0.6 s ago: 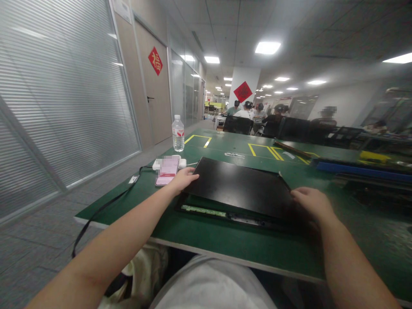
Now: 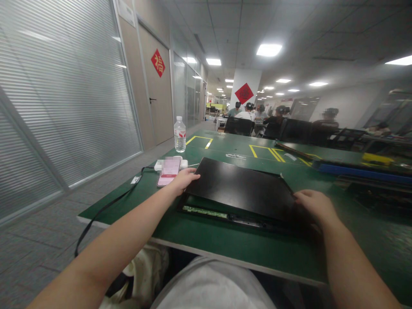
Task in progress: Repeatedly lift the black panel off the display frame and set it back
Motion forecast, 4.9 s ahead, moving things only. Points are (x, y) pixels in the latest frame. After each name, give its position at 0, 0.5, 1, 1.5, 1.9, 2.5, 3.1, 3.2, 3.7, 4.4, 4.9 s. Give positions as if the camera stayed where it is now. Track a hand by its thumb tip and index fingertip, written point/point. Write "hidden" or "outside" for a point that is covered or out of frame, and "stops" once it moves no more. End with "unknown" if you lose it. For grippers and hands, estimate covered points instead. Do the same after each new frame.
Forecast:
left hand: (202, 177)/(201, 171) (201, 178)/(202, 172) (202, 177)/(202, 170) (203, 176)/(201, 171) (202, 178)/(200, 174) (198, 184)/(197, 183) (190, 180)/(198, 182) (190, 180)/(197, 183) (191, 180)/(197, 181) (193, 180)/(200, 179) (204, 201)/(207, 183)

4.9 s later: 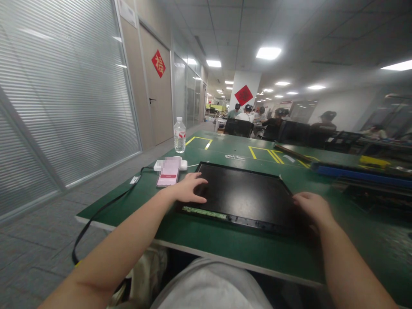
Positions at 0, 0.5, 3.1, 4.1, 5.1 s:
left hand: (203, 202)/(207, 184) (197, 209)/(210, 187) (194, 181)/(198, 179) (198, 172)/(197, 166) (201, 177)/(202, 172)
right hand: (296, 198)/(293, 200) (296, 197)/(293, 200) (295, 206)/(288, 201) stops

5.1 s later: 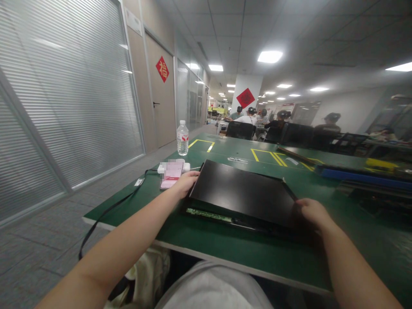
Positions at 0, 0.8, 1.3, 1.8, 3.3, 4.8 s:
flat black display panel: (243, 190) (242, 192) (241, 190) (243, 191) (256, 176) hidden
left hand: (204, 180)/(204, 175) (206, 181)/(202, 177) (209, 181)/(203, 177) (208, 182)/(203, 178) (202, 168)/(199, 163) (208, 193)/(209, 185)
right hand: (297, 210)/(292, 206) (296, 210)/(291, 205) (295, 209)/(291, 204) (296, 210)/(291, 205) (313, 186)/(305, 184) unknown

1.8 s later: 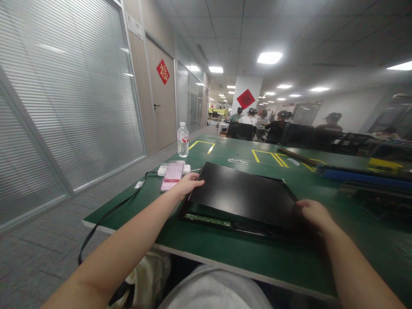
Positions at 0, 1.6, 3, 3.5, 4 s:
flat black display panel: (243, 192) (257, 177) hidden (317, 191) (312, 190)
left hand: (209, 183)/(203, 179) (202, 170)/(199, 165) (208, 195)/(209, 187) stops
right hand: (298, 211)/(293, 207) (315, 188)/(306, 185) unknown

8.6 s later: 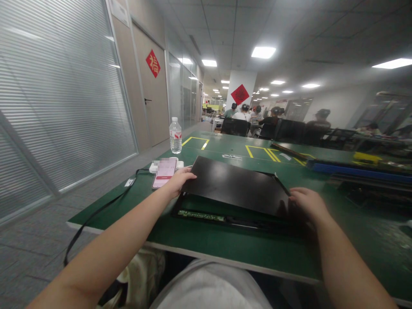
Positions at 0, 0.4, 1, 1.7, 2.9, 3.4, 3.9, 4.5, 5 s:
flat black display panel: (236, 184) (236, 187) (237, 188) (237, 187) (237, 187) (237, 190) (237, 194) stops
left hand: (198, 178)/(198, 174) (198, 182)/(198, 179) (199, 184)/(199, 177) (200, 183)/(197, 175) (199, 178)/(200, 173) (197, 183)/(197, 180) (196, 187)/(193, 185) stops

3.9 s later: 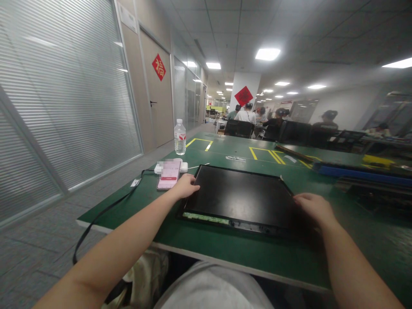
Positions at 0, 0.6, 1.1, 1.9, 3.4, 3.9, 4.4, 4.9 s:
left hand: (200, 188)/(197, 187) (200, 189)/(198, 187) (201, 189)/(198, 186) (199, 188)/(197, 188) (201, 190)/(200, 178) (203, 207)/(210, 187) (200, 215)/(213, 193) (197, 188)/(205, 185)
right hand: (298, 200)/(293, 200) (297, 200)/(292, 200) (298, 200)/(292, 200) (298, 201)/(292, 199) (298, 201)/(293, 200) (295, 199)/(289, 197) (288, 202)/(281, 196) (288, 202)/(281, 198)

